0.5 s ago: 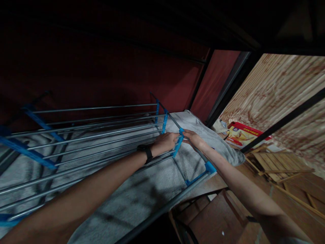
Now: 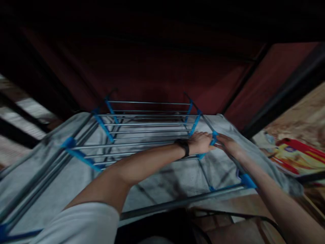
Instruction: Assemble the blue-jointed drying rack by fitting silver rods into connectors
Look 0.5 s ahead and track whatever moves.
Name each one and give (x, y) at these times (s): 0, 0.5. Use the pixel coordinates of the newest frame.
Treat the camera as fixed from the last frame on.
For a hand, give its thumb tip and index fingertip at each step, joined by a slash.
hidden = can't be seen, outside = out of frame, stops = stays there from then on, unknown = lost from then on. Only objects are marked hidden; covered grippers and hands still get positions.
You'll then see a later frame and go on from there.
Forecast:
blue-jointed metal drying rack: (150, 141) (156, 147)

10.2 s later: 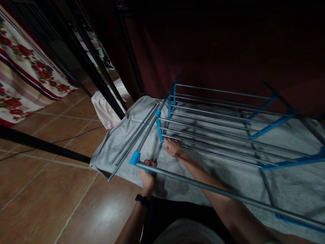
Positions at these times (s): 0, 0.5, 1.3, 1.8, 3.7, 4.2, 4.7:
silver metal rod: (132, 145) (132, 145) (132, 145) (132, 145) (123, 165) outside (239, 237)
left hand: (146, 161)/(150, 167) (148, 172)/(149, 166) (154, 170)/(155, 168) (156, 171)/(154, 167) (124, 194)/(123, 200) unknown
right hand: (167, 147)/(163, 137) (165, 143)/(161, 138) (167, 142)/(160, 138) (168, 147)/(164, 138) (198, 192)/(192, 181) (189, 219)/(183, 201) (260, 215)/(246, 208)

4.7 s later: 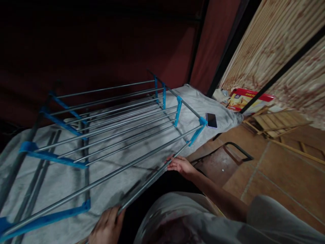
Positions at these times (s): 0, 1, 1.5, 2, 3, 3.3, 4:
silver metal rod: (141, 190) (146, 174) (143, 173) (142, 172) (140, 177) stops
right hand: (171, 158)/(168, 161) (174, 153)/(172, 153) (174, 152)/(172, 153) (180, 153)/(179, 154) (189, 147)/(192, 144) (189, 148)/(192, 144) (191, 145)/(191, 142)

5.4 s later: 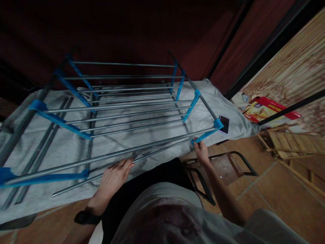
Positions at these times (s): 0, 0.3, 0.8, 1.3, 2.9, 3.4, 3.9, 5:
blue-jointed metal drying rack: (135, 114) (135, 113) (135, 113) (135, 112) (133, 115) (134, 120) stops
silver metal rod: (136, 161) (139, 161) (140, 161) (140, 160) (142, 159) (147, 160) stops
left hand: (131, 166)/(131, 162) (139, 166)/(140, 162) (139, 165)/(140, 161) (139, 164)/(140, 160) (142, 163)/(142, 159) (142, 166)/(143, 163) unknown
right hand: (195, 143)/(194, 141) (196, 146)/(193, 142) (196, 147)/(193, 141) (196, 147)/(193, 142) (194, 148)/(193, 143) (177, 161)/(173, 157) (105, 176)/(98, 179) (91, 182)/(90, 183)

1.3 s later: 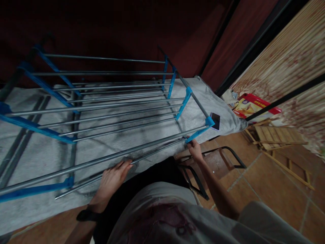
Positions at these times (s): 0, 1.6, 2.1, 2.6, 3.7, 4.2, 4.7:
blue-jointed metal drying rack: (123, 112) (122, 115) (122, 121) (122, 121) (124, 122) stops
silver metal rod: (132, 162) (134, 161) (140, 162) stops
right hand: (189, 145)/(186, 140) (187, 146)/(186, 141) (170, 161)/(166, 157) (92, 183)/(84, 187) (76, 191)/(75, 192) (70, 195)/(75, 192) (75, 188)/(77, 188)

